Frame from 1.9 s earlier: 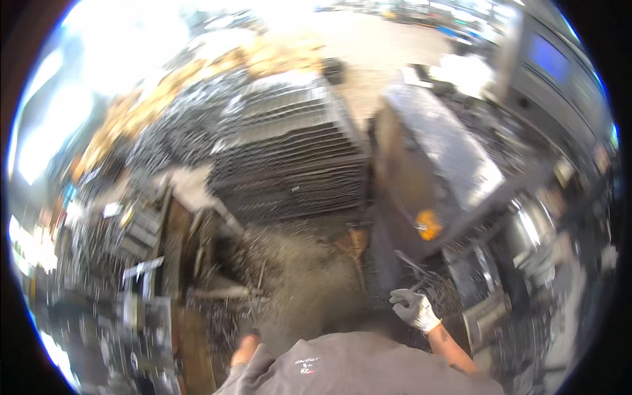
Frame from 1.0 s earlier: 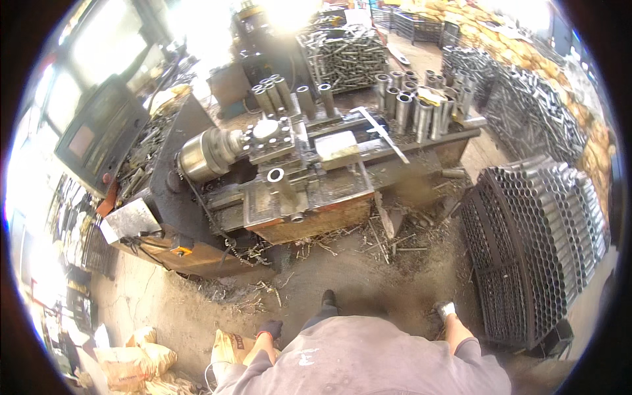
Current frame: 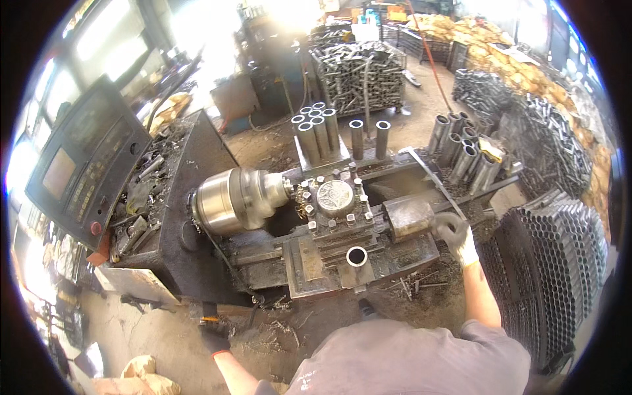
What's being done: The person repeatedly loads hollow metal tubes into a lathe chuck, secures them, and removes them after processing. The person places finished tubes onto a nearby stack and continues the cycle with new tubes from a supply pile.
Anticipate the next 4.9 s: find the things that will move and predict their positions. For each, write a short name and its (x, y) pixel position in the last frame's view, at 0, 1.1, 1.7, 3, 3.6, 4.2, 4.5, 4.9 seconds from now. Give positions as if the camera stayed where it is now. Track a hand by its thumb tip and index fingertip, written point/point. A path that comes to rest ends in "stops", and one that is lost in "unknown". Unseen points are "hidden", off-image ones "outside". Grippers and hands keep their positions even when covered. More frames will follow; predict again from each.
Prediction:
hollow steel tube: (288, 184) (288, 184) (288, 184) (288, 184) (323, 170) (362, 155) (382, 148) (403, 225)
hollow steel tube: (357, 265) (357, 265) (357, 265) (318, 223) (310, 186) (289, 183) stops
left hand: (197, 323)/(208, 317) (304, 352)/(303, 352) (296, 345)/(299, 346) (275, 289)/(275, 284) (200, 338)/(214, 337) (197, 330)/(201, 331) (131, 231)/(115, 222) (137, 218)/(122, 209)
right hand: (441, 228)/(436, 221) (300, 140)/(299, 139) (300, 198)/(307, 191) (347, 209)/(332, 201) (336, 189)/(334, 184) (356, 177)/(354, 173) (385, 159)/(387, 147) (400, 234)/(396, 223)

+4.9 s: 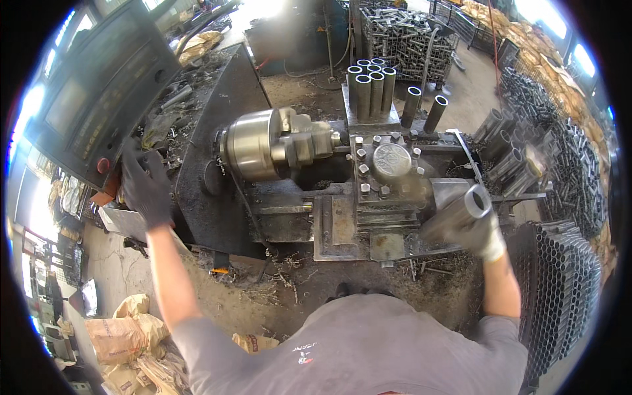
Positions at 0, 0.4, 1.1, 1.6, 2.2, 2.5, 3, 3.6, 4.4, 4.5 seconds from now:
hollow steel tube: (460, 214) (397, 247) (292, 376) outside outside stops
left hand: (154, 155)/(137, 144) (309, 341)/(305, 342) (332, 393)/(331, 390) outside outside outside outside (403, 367)/(406, 369) outside outside
right hand: (448, 221)/(448, 208) (383, 255)/(385, 237) (303, 377)/(291, 370) outside outside unknown

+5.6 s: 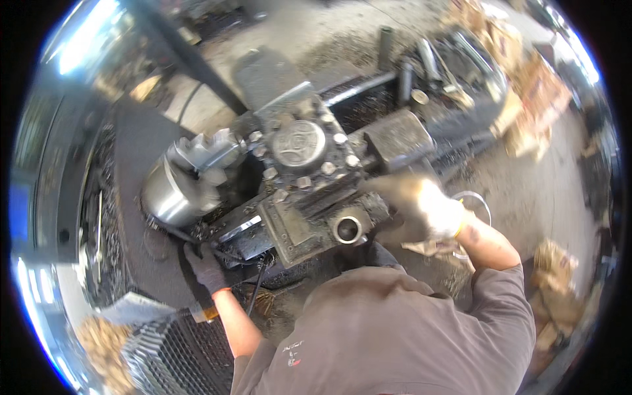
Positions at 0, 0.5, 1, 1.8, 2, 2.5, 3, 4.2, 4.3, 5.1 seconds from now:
hollow steel tube: (354, 223) (256, 135) (268, 129) (238, 142) (238, 142) (238, 142) hidden hidden hidden hidden
left hand: (203, 243)/(186, 243) (248, 291)/(251, 287) (213, 326)/(221, 315) (195, 318)/(183, 321) (127, 215)/(103, 211) (161, 191)/(138, 185) (361, 380)/(365, 379) (307, 390)/(313, 386) (310, 385)/(316, 382) outside
right hand: (389, 230)/(375, 191) (306, 117)/(286, 107) (295, 126)/(293, 121) (365, 77)/(359, 50) (460, 127)/(457, 118) (427, 227)/(426, 236) (351, 248)/(350, 245) outside outside outside

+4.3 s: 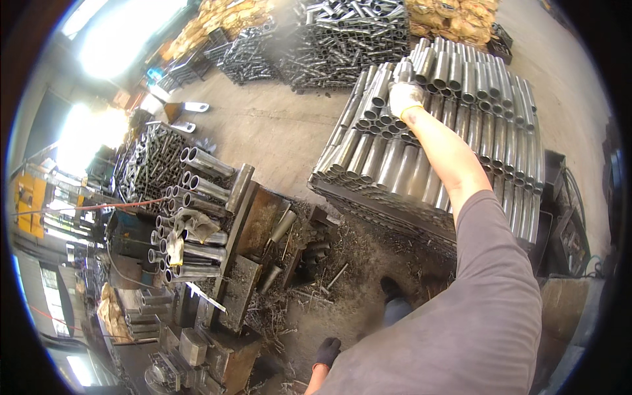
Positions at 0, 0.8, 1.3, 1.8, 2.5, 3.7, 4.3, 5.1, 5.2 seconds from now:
hollow steel tube: hidden (163, 362) (163, 362) (163, 362) (163, 362) (163, 362) (166, 349) (172, 331) (164, 346)
hollow steel tube: hidden (294, 326) outside (192, 390) stops
hollow steel tube: (403, 74) (326, 323) (219, 391) (199, 387) stops
left hand: (341, 341)/(337, 336) (317, 340)/(295, 327) outside (205, 380)/(198, 378) outside outside/(197, 394) (163, 357)/(155, 352) (176, 380)/(158, 377) outside/(175, 394)
right hand: (392, 94)/(397, 94) (338, 298)/(329, 297) (236, 394)/(231, 380) (209, 392)/(202, 383) (167, 364)/(163, 350) (158, 355)/(159, 350) (172, 352)/(175, 354) (170, 328)/(164, 324) (159, 347)/(154, 345)

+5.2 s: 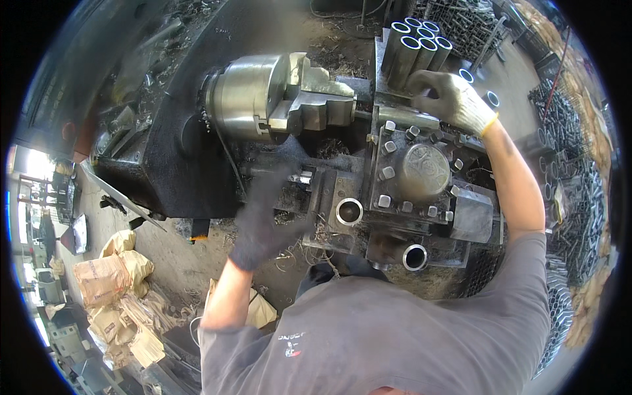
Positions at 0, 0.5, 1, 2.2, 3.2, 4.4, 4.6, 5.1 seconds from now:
hollow steel tube: (407, 118) (407, 118) (407, 118) (407, 118) (428, 332) (267, 365) (258, 387) outside
hollow steel tube: (349, 208) (372, 118) (443, 86) (356, 108) (356, 108) hidden hidden hidden
left hand: (312, 216)/(297, 167) (290, 224)/(287, 206) (314, 36)/(305, 18) (190, 241)/(199, 244) (292, 252)/(286, 195) (344, 373)/(346, 373) (348, 370)/(351, 368) (389, 381)/(393, 379)
right hand: (417, 115)/(411, 97) (421, 142)/(405, 109) (461, 123)/(462, 101) (396, 122)/(384, 98) (400, 300)/(395, 286) (281, 356)/(266, 349) (270, 377)/(256, 374) outside

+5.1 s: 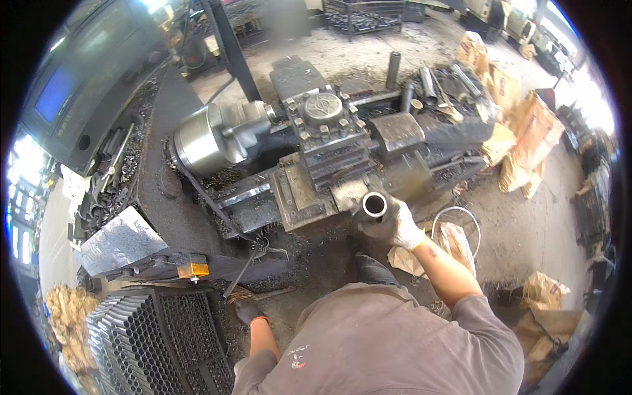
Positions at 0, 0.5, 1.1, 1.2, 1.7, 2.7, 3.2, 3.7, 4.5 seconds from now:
hollow steel tube: (269, 113) (269, 113) (269, 113) (269, 113) (282, 109) (466, 197) hidden hidden hidden
hollow steel tube: (373, 208) (352, 176) (352, 176) (352, 176) (352, 176) (352, 176) (352, 176) (327, 160) (278, 119)
left hand: (248, 298)/(245, 298) (197, 293)/(192, 296) (275, 212)/(267, 206) (280, 191)/(267, 178) (281, 129)/(272, 103) (259, 136)/(250, 113) (261, 156)/(251, 137) (258, 220)/(247, 209) (193, 297)/(205, 294)
right hand: (364, 221)/(365, 201) (377, 174)/(367, 163) (276, 116)/(275, 110) (279, 124)/(280, 116) (286, 114)/(291, 112) (459, 207)/(461, 209) (452, 193)/(455, 190) (340, 153)/(325, 138) (284, 121)/(280, 121)

